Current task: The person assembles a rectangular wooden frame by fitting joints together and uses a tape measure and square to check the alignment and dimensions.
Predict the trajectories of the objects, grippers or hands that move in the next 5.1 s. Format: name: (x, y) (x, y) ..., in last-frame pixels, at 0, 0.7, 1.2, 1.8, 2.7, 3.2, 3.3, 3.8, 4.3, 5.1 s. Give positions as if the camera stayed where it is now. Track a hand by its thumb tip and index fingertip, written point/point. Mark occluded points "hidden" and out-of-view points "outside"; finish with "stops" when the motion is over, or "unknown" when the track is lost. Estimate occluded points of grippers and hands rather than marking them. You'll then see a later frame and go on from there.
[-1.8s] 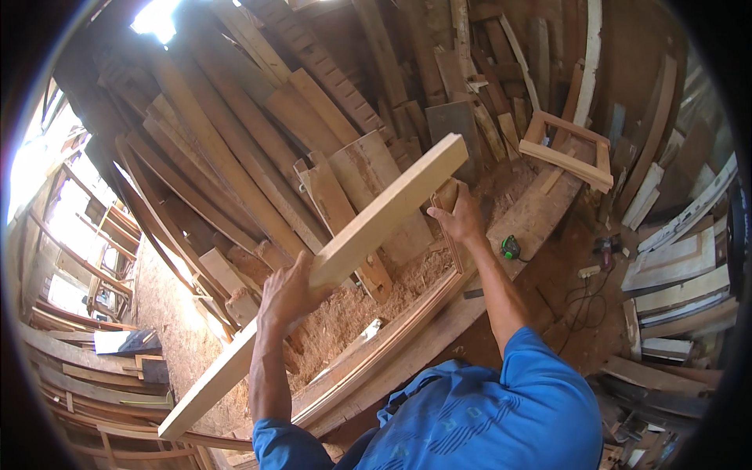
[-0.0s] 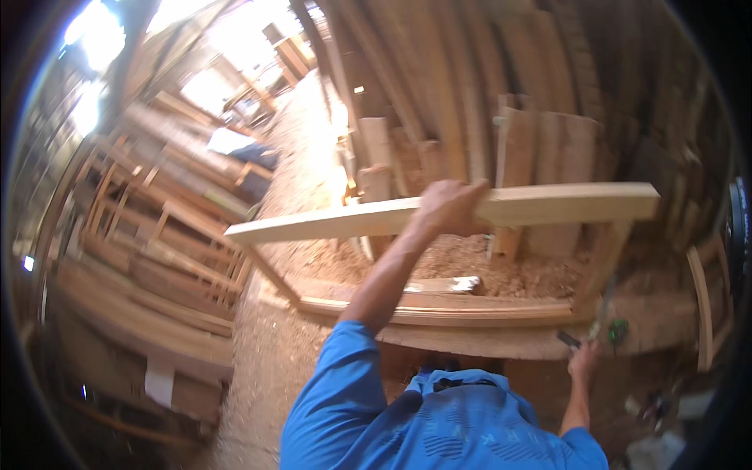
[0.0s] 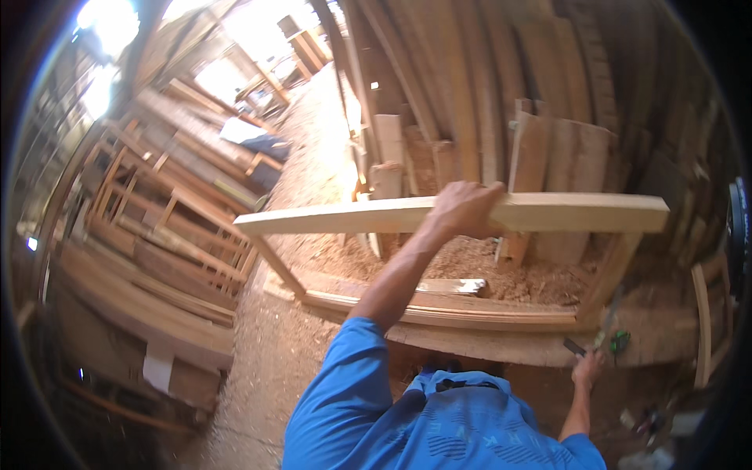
large rectangular wooden frame: (447, 266) (435, 273) (445, 272) (445, 337) (446, 340) (445, 340) (445, 340) (449, 347) (428, 345) (428, 345)
left hand: (502, 233)/(496, 199) (489, 238)/(487, 203) (467, 193)/(467, 181) (463, 264)/(459, 265) (464, 266)/(451, 272) (462, 267)/(452, 272) (462, 267)/(455, 270) (458, 271)/(455, 268) (413, 336)/(405, 317) (421, 340)/(413, 318)
right hand: (582, 357)/(590, 348) (460, 340)/(466, 313) (445, 345)/(455, 337) (420, 399)/(431, 392) (540, 385)/(565, 385) (540, 382)/(561, 384) (540, 383)/(562, 384) (608, 352)/(630, 345) (604, 336)/(628, 331) (626, 336)/(636, 335)

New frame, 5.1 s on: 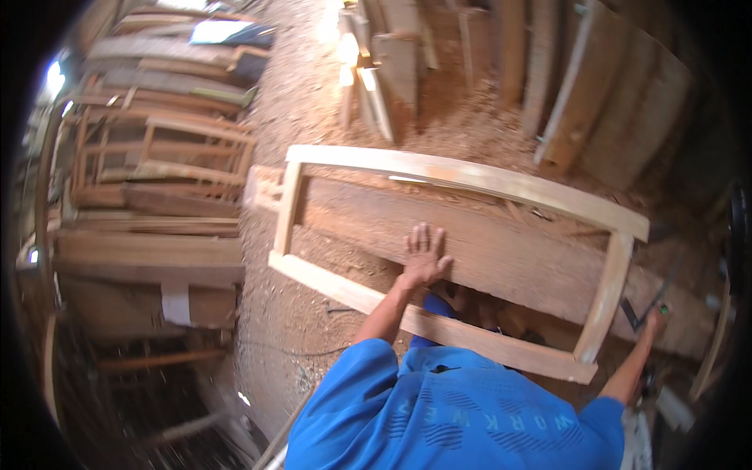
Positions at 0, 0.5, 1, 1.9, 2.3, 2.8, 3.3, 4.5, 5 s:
large rectangular wooden frame: (452, 253) (452, 253) (413, 239) (340, 233) (340, 233) (340, 233) (340, 233) (340, 233) hidden
green tape measure: (662, 310) (490, 250) (476, 239) (381, 240) (366, 254) (366, 254) (366, 254) (366, 254) hidden
left hand: (449, 258)/(439, 229) (455, 259)/(443, 229) (372, 286)/(378, 293) (333, 299)/(340, 301) (313, 317)/(319, 318) (297, 304)/(303, 303) (237, 272)/(242, 270) (231, 168)/(232, 172) (236, 120)/(238, 124)
right hand: (659, 303)/(666, 306) (497, 257)/(508, 224) (490, 242)/(502, 211) (408, 242)/(418, 211) (316, 206)/(333, 188) (305, 195)/(311, 177) (246, 204)/(247, 196) (274, 143)/(282, 142) (271, 78)/(273, 81)

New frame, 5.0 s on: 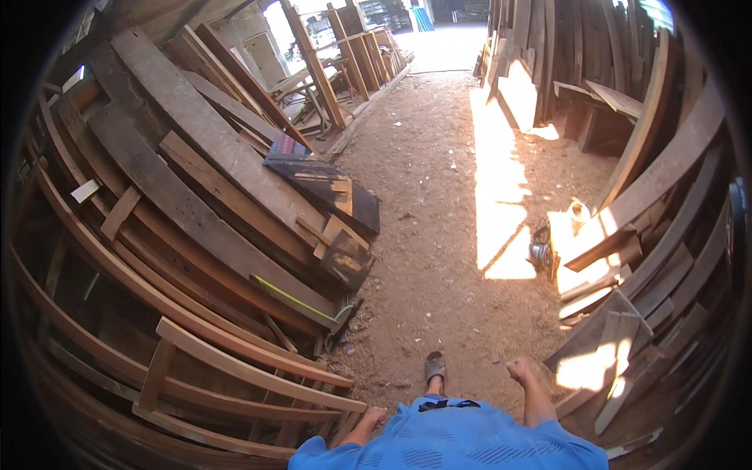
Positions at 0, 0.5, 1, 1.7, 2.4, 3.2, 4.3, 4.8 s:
left hand: (388, 404)/(388, 410) (411, 287)/(411, 292) (429, 270)/(432, 278) (402, 174)/(402, 180) (385, 174)/(390, 177) (339, 154)/(342, 156) (306, 145)/(308, 148) (281, 142)/(283, 145)
right hand: (506, 365)/(509, 371) (515, 352)/(514, 357) (507, 191)/(508, 195) (479, 184)/(480, 186) (400, 126)/(402, 128) (381, 130)/(384, 132) (349, 122)/(351, 122) (312, 134)/(313, 135)

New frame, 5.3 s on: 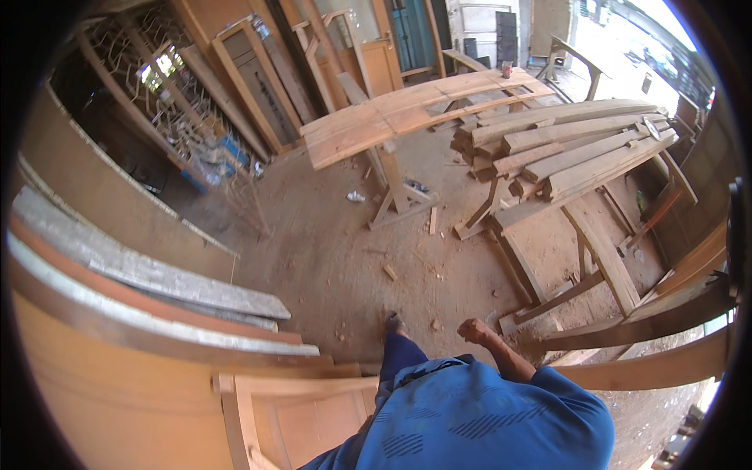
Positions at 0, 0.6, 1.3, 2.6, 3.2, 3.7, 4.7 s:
left hand: (382, 406)/(387, 408) (335, 206)/(331, 205) (347, 180)/(346, 181) (489, 115)/(488, 104) (488, 86)/(484, 81) (493, 82)/(491, 77) (475, 78)/(475, 80)
right hand: (462, 336)/(462, 336) (407, 227)/(409, 230) (367, 155)/(371, 153) (508, 134)/(523, 134) (551, 134)/(569, 128) stops

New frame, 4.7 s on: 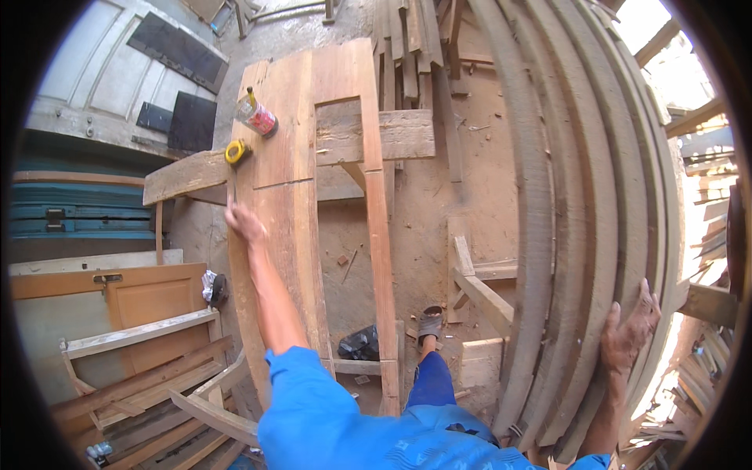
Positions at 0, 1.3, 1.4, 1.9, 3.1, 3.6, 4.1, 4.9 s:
yellow tape measure: (237, 152) outside outside (588, 456) (679, 396) (683, 402) (675, 414) (659, 443)
left hand: (231, 203)/(231, 196) outside outside (629, 444)/(629, 441) (675, 382)/(667, 391) (678, 398)/(675, 398) (672, 407)/(669, 407) (663, 431)/(662, 432)
right hand: (622, 308)/(647, 278) outside/(565, 463) outside/(563, 466) (582, 444)/(580, 440) (676, 391)/(676, 388) (678, 401)/(676, 397) (671, 411)/(670, 408) (655, 437)/(653, 437)

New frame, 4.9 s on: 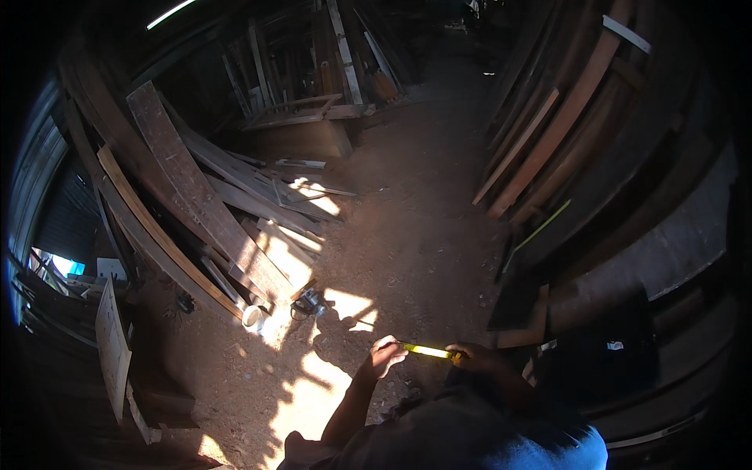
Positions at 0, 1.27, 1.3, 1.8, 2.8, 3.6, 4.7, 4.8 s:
yellow tape measure: (458, 357) (480, 215) (480, 215) (446, 122) (393, 81) (341, 87) (337, 99) (338, 99)
left hand: (401, 352)/(403, 351) (372, 176)/(371, 181) (372, 170)/(371, 175) (391, 177)/(392, 181) (353, 92)/(353, 96) (324, 109)/(327, 112) (338, 106)/(341, 110) (339, 106)/(341, 110)
right hand: (452, 365)/(446, 353) (472, 207)/(474, 211) (473, 206)/(474, 211) (444, 122)/(444, 124) (390, 82)/(390, 84) (341, 88)/(339, 91) (339, 98)/(335, 102) (339, 98)/(336, 102)

